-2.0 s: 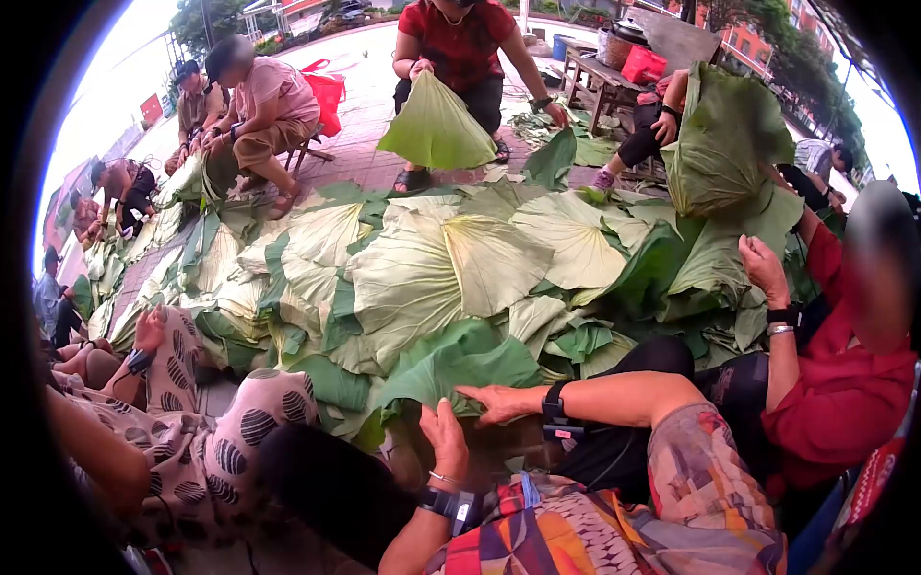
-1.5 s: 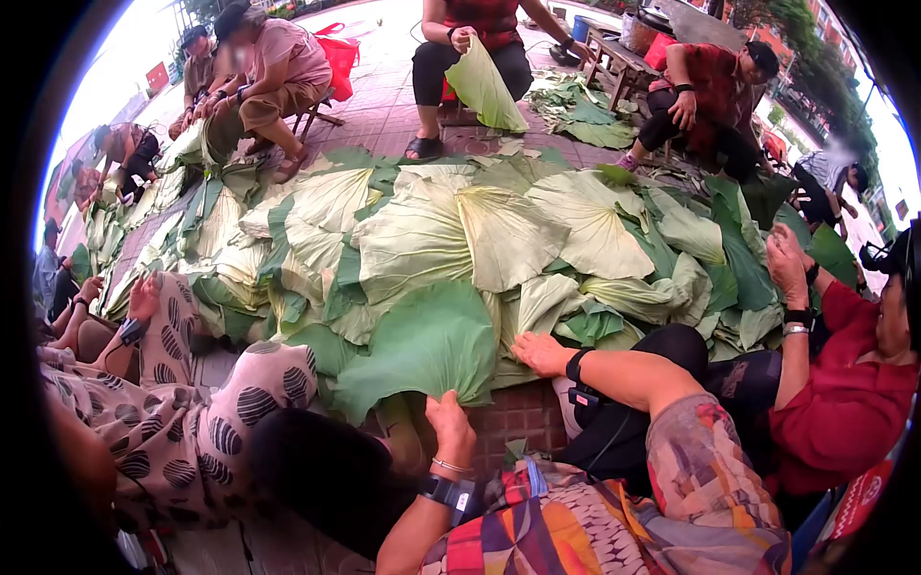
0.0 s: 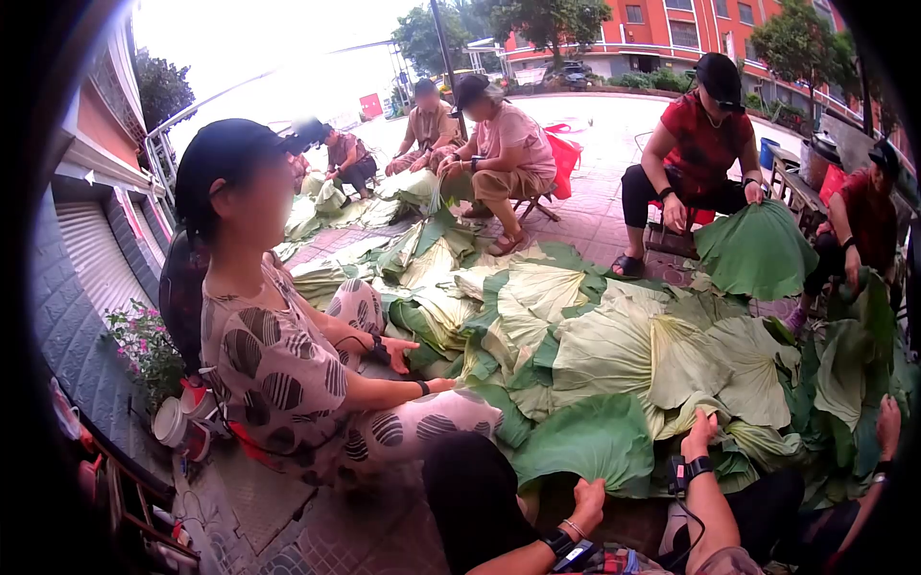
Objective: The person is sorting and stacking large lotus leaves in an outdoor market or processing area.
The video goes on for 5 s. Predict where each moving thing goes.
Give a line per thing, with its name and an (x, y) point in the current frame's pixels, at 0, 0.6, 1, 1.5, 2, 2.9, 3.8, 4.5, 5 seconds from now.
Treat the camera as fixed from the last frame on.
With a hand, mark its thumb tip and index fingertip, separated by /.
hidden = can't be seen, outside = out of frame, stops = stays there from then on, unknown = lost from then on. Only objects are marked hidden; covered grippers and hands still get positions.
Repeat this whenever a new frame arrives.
stack of green lotus leaves: (587, 443) (595, 445) (602, 447) (602, 449) (592, 455) (602, 455) (608, 453) stops
folded green lotus leaf: (694, 417) (714, 362) (580, 458) (613, 442) (612, 444) (626, 445) (628, 433) (616, 428) (625, 440)
lotus leaf with pale underside: (685, 362) (685, 362) (685, 362) (685, 362) (685, 362) (685, 362) (685, 362) (683, 341) (753, 361)
left hand: (602, 477)/(599, 473) (607, 475)/(604, 467) (590, 469)/(600, 468) (586, 465)/(596, 462) (587, 466)/(596, 464) (584, 466)/(583, 462) (609, 480)/(605, 470) stops
right hand: (700, 406)/(703, 401) (650, 406)/(643, 384) (593, 469)/(587, 461) (598, 476)/(589, 459) (618, 447)/(613, 442) (662, 452)/(659, 449) (665, 439)/(668, 427) (687, 352)/(689, 346) (783, 310)/(779, 307)

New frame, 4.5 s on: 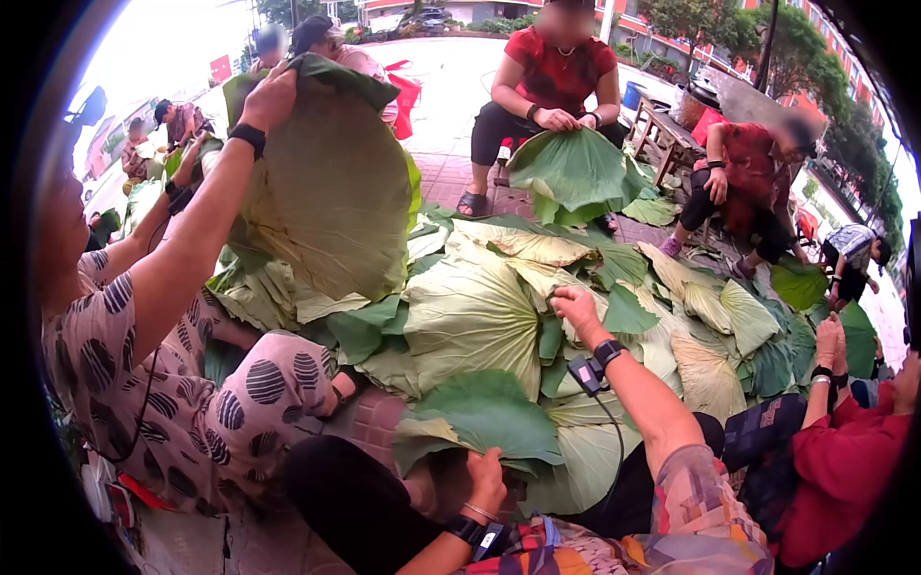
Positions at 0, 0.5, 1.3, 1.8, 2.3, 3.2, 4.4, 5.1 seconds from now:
stack of green lotus leaves: (482, 417) (489, 420) (505, 424) (499, 405) (497, 407) (510, 428) (508, 430) (516, 427)
lotus leaf with pale underside: (547, 285) (641, 309) (508, 391) (501, 397) (502, 401) (512, 421) stops
broad pale green lotus leaf: (468, 319) (468, 319) (468, 319) (468, 319) (468, 319) (468, 319) (453, 308) (529, 469)
left hand: (498, 446)/(489, 437) (497, 446)/(490, 437) (502, 447)/(503, 432) (499, 444)/(500, 435) (474, 434)/(494, 428) (505, 456)/(501, 454) (508, 450)/(503, 453) (505, 442)/(502, 443)
right hand: (553, 297)/(554, 290) (673, 252)/(668, 249) (478, 332)/(476, 305) (493, 433)/(489, 421) (494, 438)/(492, 430) (528, 373)/(533, 363) (524, 301)/(522, 299) (531, 358)/(524, 336)

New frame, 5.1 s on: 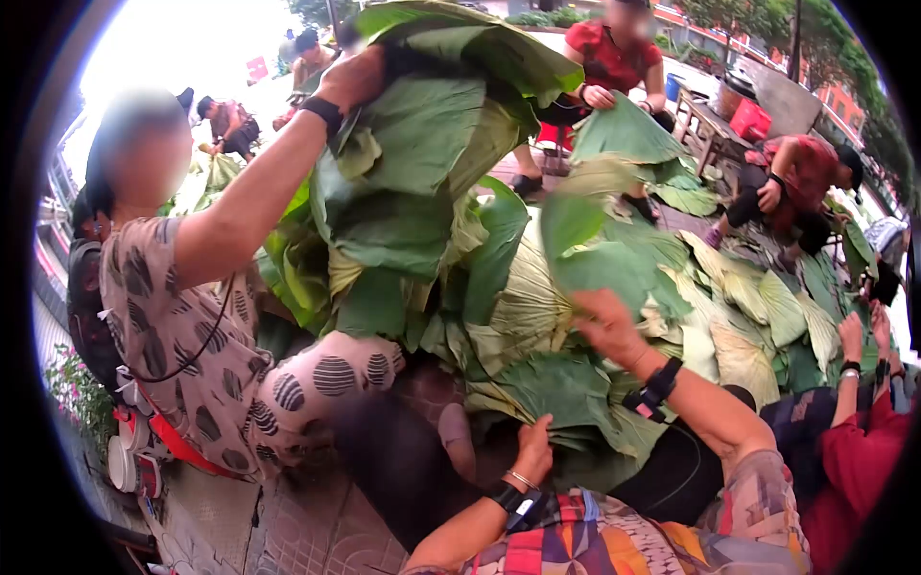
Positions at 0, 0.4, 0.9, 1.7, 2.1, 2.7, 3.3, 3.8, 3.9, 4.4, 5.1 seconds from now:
stack of green lotus leaves: (561, 398) (526, 392) (542, 391) (542, 404) (514, 423) (522, 424) (525, 425) (525, 420) (525, 420) (524, 415) (542, 408)
broad pale green lotus leaf: (604, 252) (532, 385) (561, 384) (556, 398) (513, 411) (524, 404) (522, 411) hidden hidden hidden hidden
fan-shaped green lotus leaf: hidden hidden hidden hidden (621, 398) (621, 398) (619, 367) (588, 364) (582, 381) (572, 396) (556, 398)
left hand: (550, 412)/(547, 414) (535, 411)/(541, 409) (524, 407)/(548, 405) (537, 413)/(545, 415) (540, 424)/(540, 426) (543, 430)/(539, 429) (543, 431)/(541, 432) (531, 410)/(543, 412) (535, 411)/(543, 413) stops
right hand: (580, 320)/(574, 298) (558, 416)/(544, 403) (553, 419)/(541, 404) (546, 426)/(542, 423) (556, 418)/(548, 432) (634, 387)/(632, 369) (635, 325)/(634, 318) (593, 416)/(578, 410) (584, 430)/(571, 421) (573, 403)/(555, 391) (578, 441)/(557, 428)

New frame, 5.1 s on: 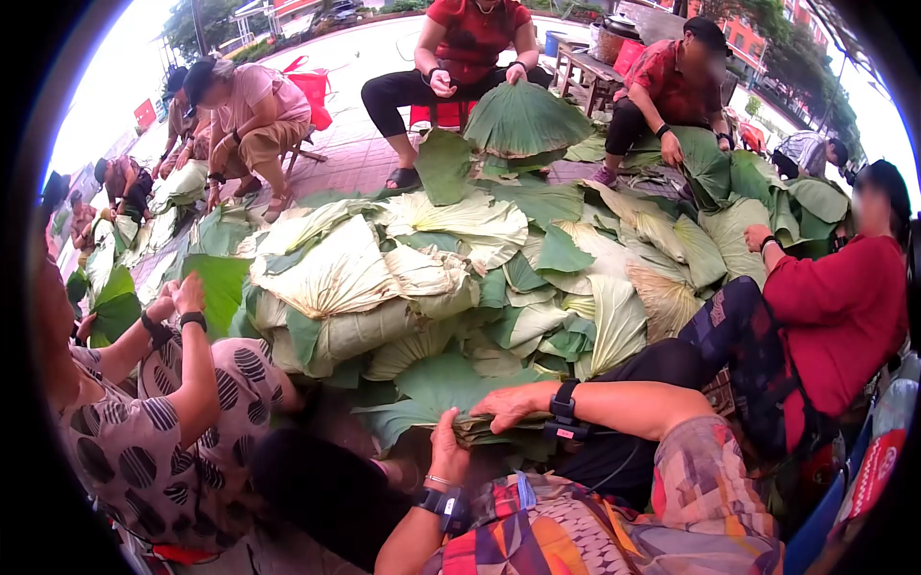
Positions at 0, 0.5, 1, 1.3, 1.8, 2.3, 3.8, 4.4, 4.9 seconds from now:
stack of green lotus leaves: (453, 398) (444, 399) (522, 124) (553, 251) (553, 251) (553, 251) (549, 267) (554, 279) (554, 279)
left hand: (452, 404)/(457, 406) (442, 394)/(456, 392) (460, 397)/(468, 397) (463, 398)/(471, 399) (467, 398)/(472, 393) (468, 388)/(471, 388) (474, 392)/(477, 389) (479, 392)/(481, 391) (473, 387)/(475, 386)
right hand: (496, 426)/(473, 416) (482, 379)/(478, 364) (523, 320)/(527, 303) (520, 394)/(509, 376) (520, 335)/(523, 321) (538, 301)/(547, 284) (611, 254)/(614, 262) (583, 251)/(586, 226) (494, 278)/(498, 244)

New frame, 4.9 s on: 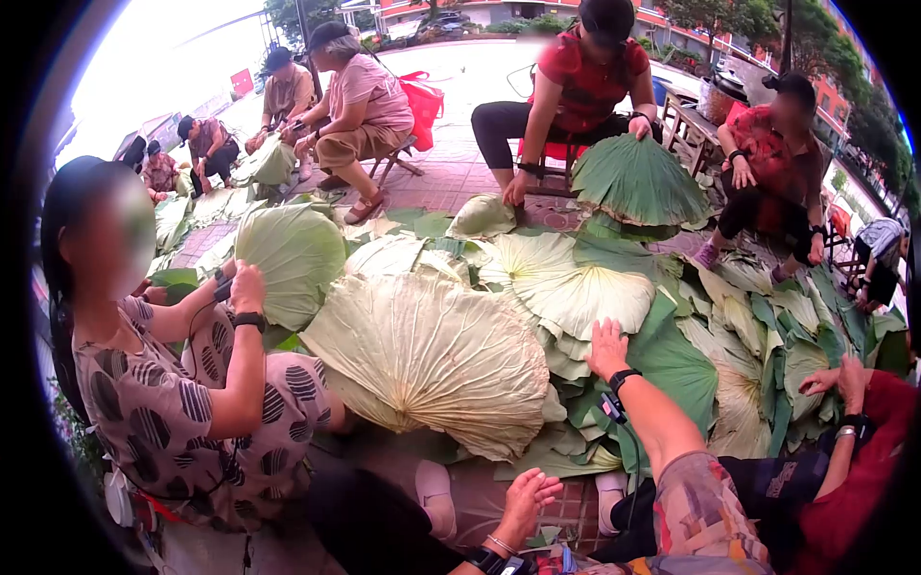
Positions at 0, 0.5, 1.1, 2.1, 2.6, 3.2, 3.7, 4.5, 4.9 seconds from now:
round pale green lotus leaf: (593, 299) (617, 275) (614, 415) (614, 415) (614, 415) (614, 415) hidden hidden hidden
light green veined lotus leaf: hidden (580, 334) (580, 334) (556, 309) (648, 287) (613, 382) stops
large dried beige lotus leaf: (429, 359) (429, 359) (429, 359) (429, 359) (429, 359) (429, 359) (429, 359) (601, 224) (729, 245)
right hand: (585, 357)/(596, 321) (669, 215)/(659, 210) (714, 373)/(713, 373) (569, 298)/(575, 289) (729, 286)/(727, 279) (669, 355)/(667, 344) (520, 404)/(528, 393) (671, 121)/(673, 133) (780, 123)/(790, 150)

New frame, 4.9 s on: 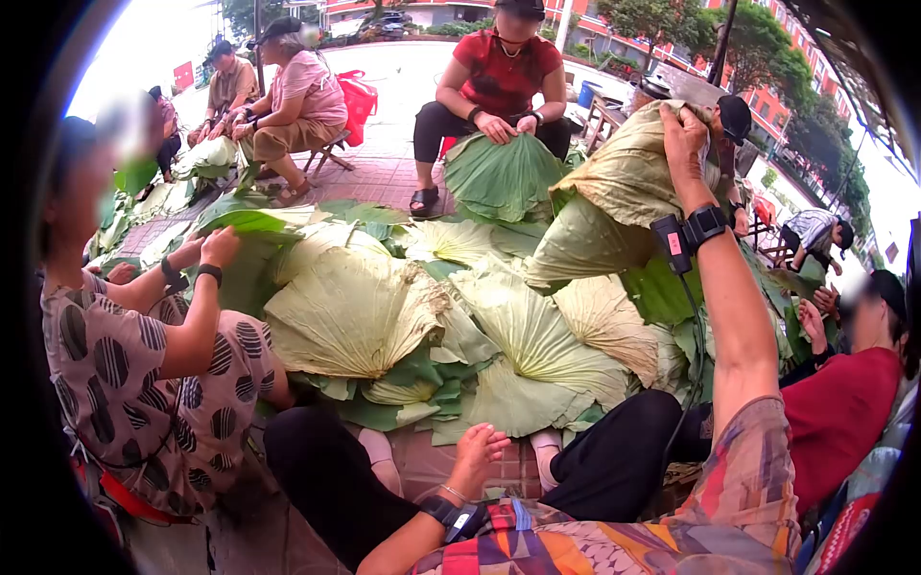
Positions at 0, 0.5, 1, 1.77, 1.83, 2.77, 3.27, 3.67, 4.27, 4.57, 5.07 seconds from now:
large dried beige lotus leaf: (619, 194) (550, 297) (543, 325) (551, 265) (556, 258) (506, 273) stops
crumpled pale lotus leaf: hidden hidden hidden (550, 365) (550, 365) (550, 365) (480, 262) (392, 257) (382, 317) stops
blue-green lotus leaf: hidden (546, 386) (546, 386) (546, 386) (546, 386) (546, 386) (546, 386) (546, 386) (546, 386) (570, 357) (542, 195)
right hand: (662, 98)/(673, 119) (541, 311)/(537, 296) (613, 262)/(635, 249) (605, 196)/(594, 190) (620, 201)/(611, 186) (554, 348)/(577, 333) (501, 227)/(494, 224) (516, 277)/(516, 259) (595, 366)/(607, 369) (588, 331)/(595, 330) (568, 202)/(559, 196)

